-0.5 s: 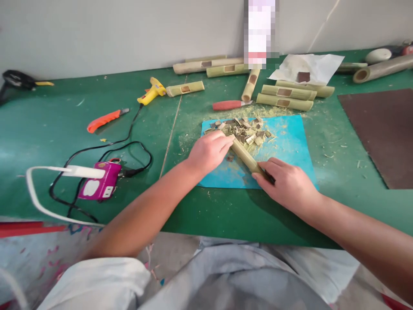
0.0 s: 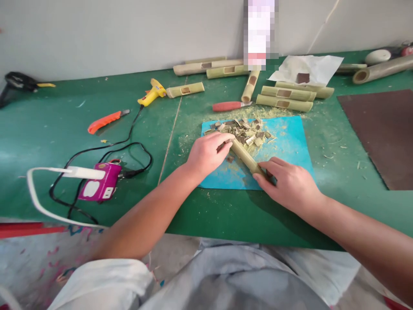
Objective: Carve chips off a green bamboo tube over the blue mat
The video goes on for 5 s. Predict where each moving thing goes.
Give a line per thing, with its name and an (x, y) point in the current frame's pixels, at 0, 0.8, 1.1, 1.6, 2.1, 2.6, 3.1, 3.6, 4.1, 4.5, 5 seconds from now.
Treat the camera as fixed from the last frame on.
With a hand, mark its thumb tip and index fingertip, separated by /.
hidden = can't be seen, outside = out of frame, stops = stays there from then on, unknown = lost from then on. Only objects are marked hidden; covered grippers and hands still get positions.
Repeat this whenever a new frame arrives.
small brown sandpaper piece: (221, 146) (257, 158) (260, 160) (256, 160) (256, 161) (258, 164) (257, 167) (232, 152) (223, 145) (223, 148) hidden
green bamboo tube: (250, 161) (256, 170) (256, 170) (256, 170) (256, 170) (256, 170) (256, 170) (252, 164) stops
left hand: (232, 144)/(235, 140) (256, 162)/(255, 161) (257, 166)/(256, 166) (256, 165)/(251, 160) (255, 165)/(252, 164) (258, 169)/(253, 169) (260, 170)/(251, 170) (238, 150)/(237, 149) (234, 143)/(235, 143) (234, 145)/(234, 147) (236, 145)/(236, 149)
right hand: (256, 175)/(259, 171) (267, 158)/(268, 162) (266, 156)/(265, 156) (260, 165)/(257, 162) (260, 165)/(259, 165) (261, 167)/(267, 173) (262, 169)/(262, 174) (258, 177)/(259, 171) stops

